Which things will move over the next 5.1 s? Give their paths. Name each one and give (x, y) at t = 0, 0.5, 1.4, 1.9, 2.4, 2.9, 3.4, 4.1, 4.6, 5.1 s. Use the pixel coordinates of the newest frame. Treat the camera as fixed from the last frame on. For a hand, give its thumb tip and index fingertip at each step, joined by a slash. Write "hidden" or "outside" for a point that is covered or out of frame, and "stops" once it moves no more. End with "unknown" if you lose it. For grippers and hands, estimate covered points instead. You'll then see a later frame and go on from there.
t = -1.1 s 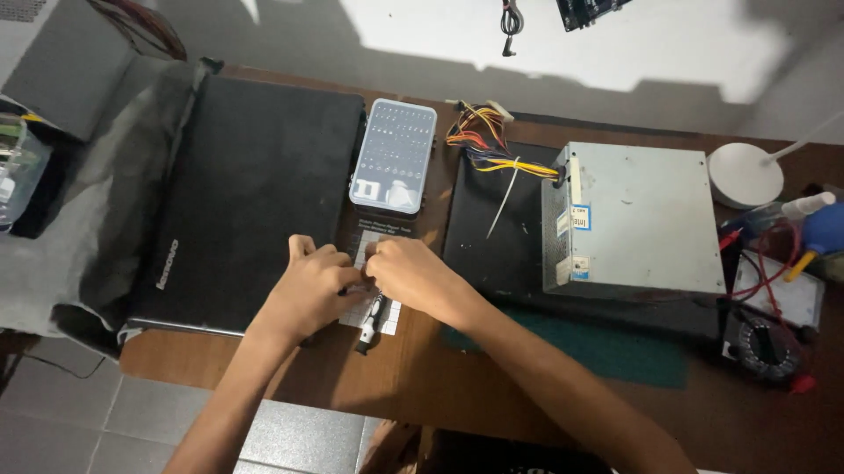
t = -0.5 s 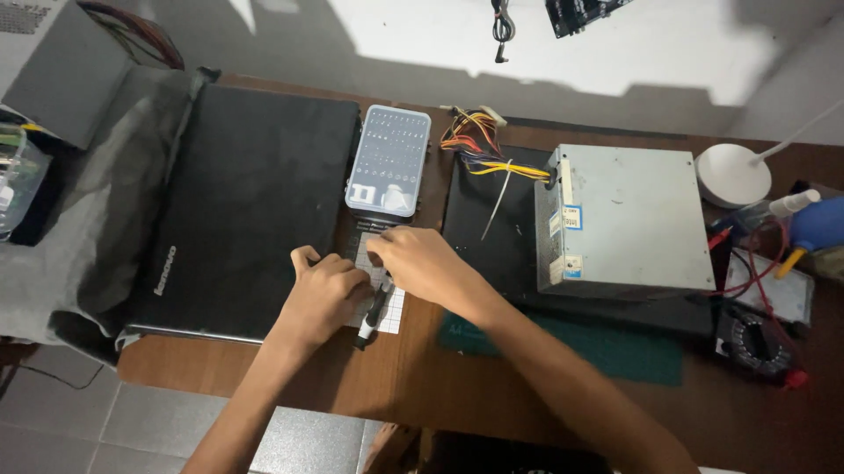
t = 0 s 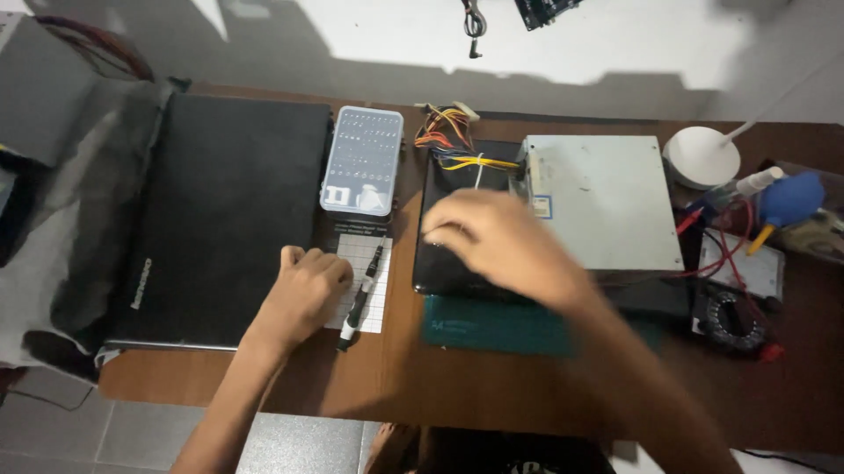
left hand: (344, 285)/(344, 283) (506, 180)/(516, 171) (496, 231)/(497, 234) (491, 228)/(497, 234) stops
right hand: (427, 236)/(427, 235) (552, 150)/(544, 134) (553, 140)/(539, 146) (549, 140)/(542, 141) (550, 137)/(543, 146) (539, 148)/(535, 153) (541, 146)/(541, 152) (538, 150)/(538, 145) (536, 147)/(537, 150) (541, 148)/(535, 153)

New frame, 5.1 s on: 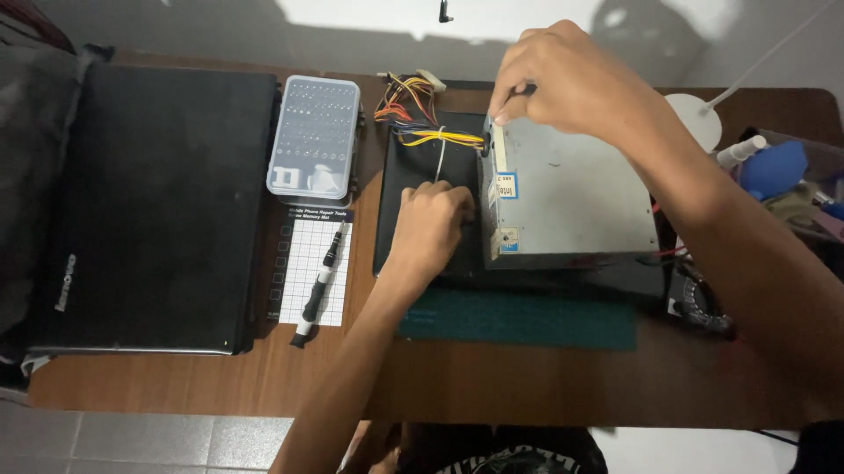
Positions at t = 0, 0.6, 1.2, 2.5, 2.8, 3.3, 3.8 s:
black and white precision screwdriver: (320, 284) (320, 284) (319, 299) (602, 22) (590, 29) (581, 24) (549, 43)
left hand: (448, 211)/(465, 216) (458, 213)/(472, 218) (467, 219)/(475, 218) (465, 209)/(471, 212) stops
right hand: (501, 115)/(494, 121) (507, 74)/(506, 73) (312, 261)/(321, 273) (556, 50)/(546, 67) (545, 57)/(536, 72) (533, 63)/(532, 65) (487, 83)/(546, 76)

